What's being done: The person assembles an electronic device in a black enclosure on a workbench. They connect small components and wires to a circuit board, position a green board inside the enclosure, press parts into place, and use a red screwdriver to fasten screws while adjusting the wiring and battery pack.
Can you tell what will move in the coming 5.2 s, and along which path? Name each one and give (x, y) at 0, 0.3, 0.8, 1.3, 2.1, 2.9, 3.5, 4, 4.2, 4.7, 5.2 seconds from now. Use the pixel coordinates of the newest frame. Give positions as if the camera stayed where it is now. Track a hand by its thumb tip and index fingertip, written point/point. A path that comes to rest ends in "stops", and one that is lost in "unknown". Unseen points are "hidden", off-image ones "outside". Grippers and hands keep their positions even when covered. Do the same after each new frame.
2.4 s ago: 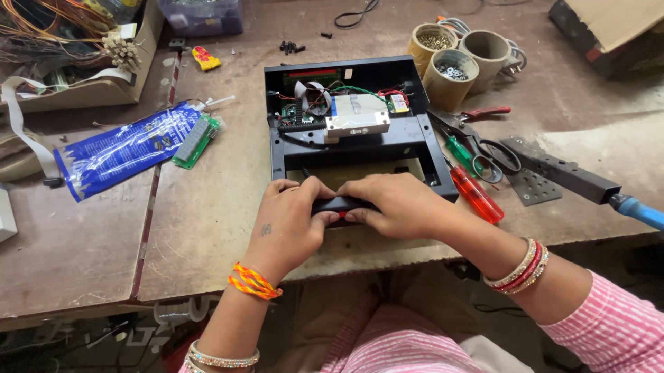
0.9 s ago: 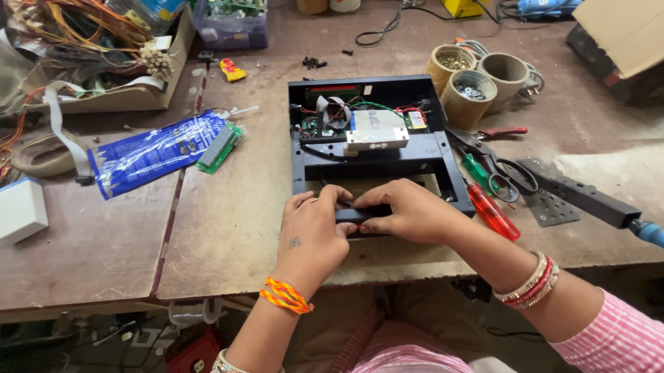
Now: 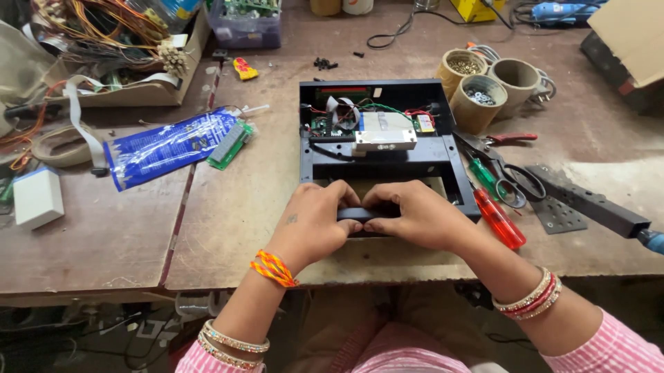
right hand: (372, 228)/(365, 206) (370, 227)/(364, 205) (374, 228)/(365, 209) (374, 232)/(364, 210) outside (462, 79)/(466, 72) (390, 188)/(379, 184) (364, 221)/(354, 218) (364, 215)/(354, 211) (365, 204)/(366, 204) (365, 194)/(366, 196)

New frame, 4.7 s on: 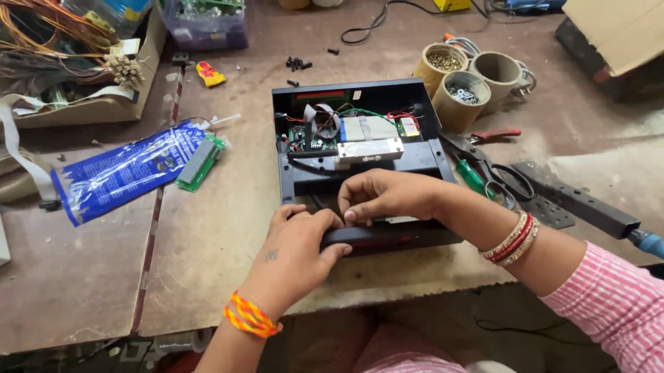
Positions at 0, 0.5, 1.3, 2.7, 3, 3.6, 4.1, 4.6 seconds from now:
left hand: (347, 248)/(337, 230) (346, 244)/(337, 223) (348, 249)/(333, 219) (345, 252)/(330, 186) (345, 250)/(330, 186) (344, 250)/(330, 190) (343, 249)/(326, 196) (342, 248)/(328, 200)
right hand: (349, 220)/(350, 219) (349, 210)/(349, 211) (347, 228)/(343, 225) (349, 232)/(346, 235) (351, 232)/(348, 235) (350, 234)/(349, 236) (343, 233)/(343, 237) (344, 233)/(347, 238)

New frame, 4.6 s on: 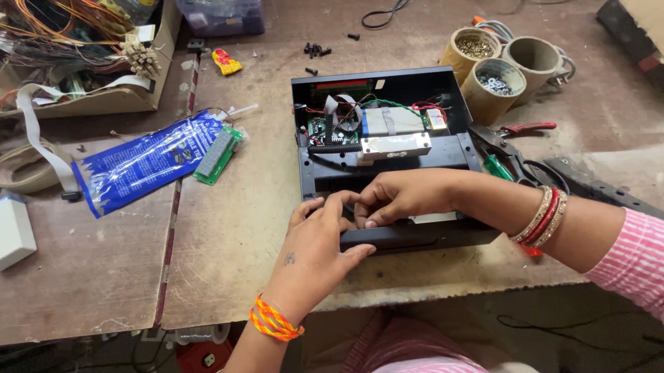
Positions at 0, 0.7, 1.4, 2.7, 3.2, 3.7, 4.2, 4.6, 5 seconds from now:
left hand: (369, 250)/(355, 199) (371, 249)/(355, 201) (372, 242)/(357, 205) (370, 247)/(359, 231) stops
right hand: (369, 233)/(372, 238) (365, 225)/(378, 231) (381, 217)/(375, 219) (387, 248)/(381, 227) (386, 250)/(381, 226) (384, 253)/(372, 226) (386, 252)/(376, 228) (387, 251)/(379, 230) (386, 241)/(377, 236)

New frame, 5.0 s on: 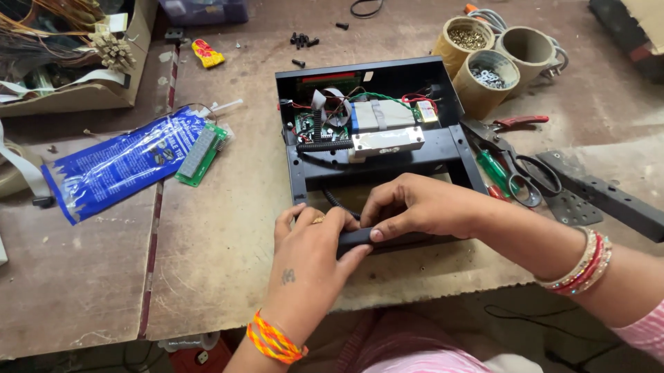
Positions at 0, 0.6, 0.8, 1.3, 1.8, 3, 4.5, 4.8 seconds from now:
black metal enclosure with electronics: (380, 153) (378, 148) (377, 147) (373, 152) (372, 151) (369, 134) (417, 137) (397, 129)
small green board with pin header: hidden hidden hidden (364, 219) (359, 219) (363, 204) (362, 231) (367, 224)
left hand: (366, 249)/(351, 230) (357, 244)/(345, 226) (357, 248)/(345, 224) (353, 253)/(343, 223) (356, 255)/(351, 233) (296, 164)/(260, 133) (326, 200)/(277, 142) (329, 180)/(289, 125)
right hand: (375, 240)/(366, 235) (385, 228)/(355, 231) (385, 229)/(351, 233) (373, 221)/(345, 224) (369, 224)/(346, 219) (362, 226)/(348, 207) (380, 259)/(366, 234) (382, 246)/(370, 220)

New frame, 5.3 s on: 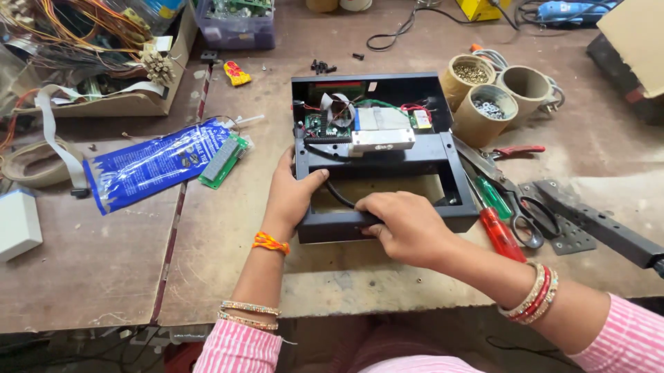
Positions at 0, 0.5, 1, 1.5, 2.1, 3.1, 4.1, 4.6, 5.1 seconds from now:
left hand: (324, 173)/(306, 144) (349, 231)/(352, 211) (356, 234)/(351, 214) (357, 237)/(349, 221) (355, 237)/(341, 201) (354, 241)/(340, 192) (355, 240)/(341, 190) (355, 241)/(342, 195) (356, 243)/(341, 196)
right hand: (368, 232)/(361, 211) (369, 236)/(361, 214) (372, 238)/(361, 191) (434, 297)/(421, 286) (360, 220)/(355, 222) (356, 226)/(353, 229) (360, 225)/(359, 231) (359, 227)/(358, 230) (353, 227)/(364, 230)

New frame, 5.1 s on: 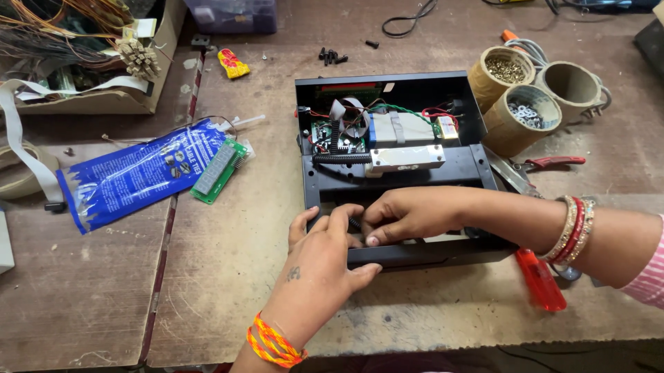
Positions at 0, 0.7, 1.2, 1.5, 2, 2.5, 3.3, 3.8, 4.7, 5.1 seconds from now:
black metal enclosure with electronics: (399, 171) (397, 167) (396, 171) (413, 163) (407, 157) (402, 161) stops
left hand: (375, 269)/(358, 213) (372, 266)/(356, 208) (373, 258)/(366, 237) (373, 225)/(364, 206) (368, 238)/(356, 219) (364, 258)/(352, 233) (362, 259)/(348, 227) (364, 258)/(350, 223) stops
right hand: (370, 246)/(382, 247) (374, 240)/(372, 245) (427, 282)/(417, 264) (430, 314)/(430, 310) (438, 290)/(427, 277) (371, 230)/(369, 231) (365, 238)/(366, 237) (366, 236)/(364, 236) (361, 238)/(365, 243) (358, 237)/(359, 243)

